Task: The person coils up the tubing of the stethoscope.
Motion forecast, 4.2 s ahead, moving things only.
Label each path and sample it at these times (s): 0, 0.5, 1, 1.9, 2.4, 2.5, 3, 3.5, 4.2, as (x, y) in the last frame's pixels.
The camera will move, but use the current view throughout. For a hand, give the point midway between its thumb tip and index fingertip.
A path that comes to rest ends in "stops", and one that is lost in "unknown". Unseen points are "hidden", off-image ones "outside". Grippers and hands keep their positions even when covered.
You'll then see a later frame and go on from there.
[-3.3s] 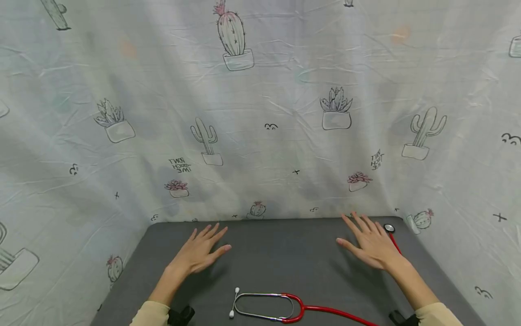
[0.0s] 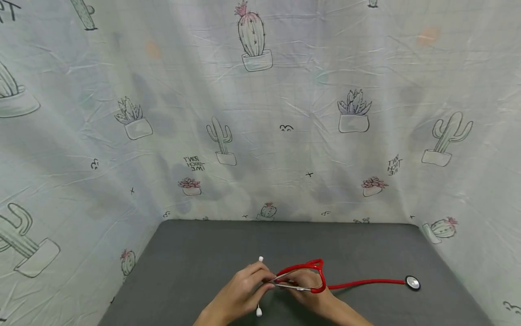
red stethoscope: (313, 267) (304, 257) (298, 252) (280, 244) (272, 241) (272, 240) (279, 243) (305, 268) (307, 275)
left hand: (273, 288) (270, 282) (267, 279) (255, 272) (248, 266) (248, 264) (255, 267) (274, 286) (282, 295)
right hand: (275, 284) (277, 311) (280, 312) (286, 314) (297, 309) (297, 303) (292, 272) (290, 243) (295, 239)

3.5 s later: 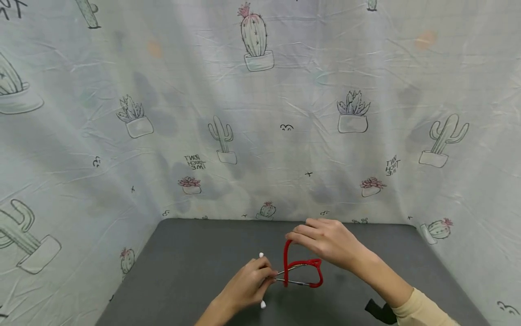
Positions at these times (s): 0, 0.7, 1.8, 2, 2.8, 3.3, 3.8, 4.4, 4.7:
red stethoscope: (304, 264) (307, 272) (293, 244) (290, 239) (271, 230) (264, 233) (267, 234) (277, 246) (287, 257)
left hand: (274, 283) (282, 291) (269, 266) (266, 263) (252, 258) (246, 255) (246, 252) (257, 261) (266, 269)
right hand: (290, 240) (294, 237) (292, 278) (291, 288) (281, 299) (284, 310) (302, 306) (301, 279) (301, 248)

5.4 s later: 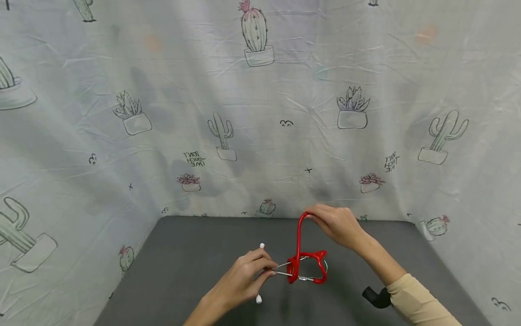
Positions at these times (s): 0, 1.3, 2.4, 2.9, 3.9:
red stethoscope: (298, 263) (289, 241) (270, 226) (270, 231) (307, 277)
left hand: (274, 277) (270, 260) (253, 243) (252, 248) (289, 289)
right hand: (304, 220) (285, 275) (285, 288) (289, 289) (302, 245)

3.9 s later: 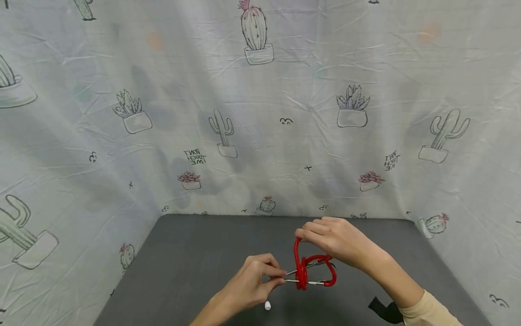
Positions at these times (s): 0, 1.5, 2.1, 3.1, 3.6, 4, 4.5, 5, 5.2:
red stethoscope: (303, 271) (301, 255) (294, 250) (284, 242) (279, 238) (276, 239) (281, 244) (287, 252) (288, 248)
left hand: (285, 282) (282, 270) (276, 261) (266, 256) (262, 253) (259, 253) (264, 258) (272, 264) (273, 262)
right hand: (299, 240) (295, 259) (287, 277) (300, 281) (306, 280) (307, 276) (300, 270) (294, 254) (292, 249)

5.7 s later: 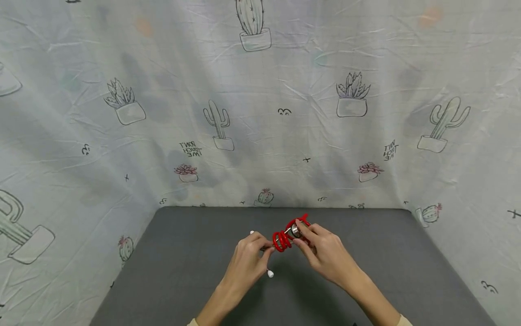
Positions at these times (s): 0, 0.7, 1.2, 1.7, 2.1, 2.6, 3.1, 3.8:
red stethoscope: (286, 238) (286, 235) (286, 238) (286, 240) (284, 238) (285, 252) (286, 258) hidden
left hand: (271, 252) (270, 249) (269, 250) (267, 252) (268, 252) (269, 264) (272, 267) unknown
right hand: (293, 235) (302, 223) (303, 229) (307, 235) (306, 231) (301, 242) (303, 250) unknown

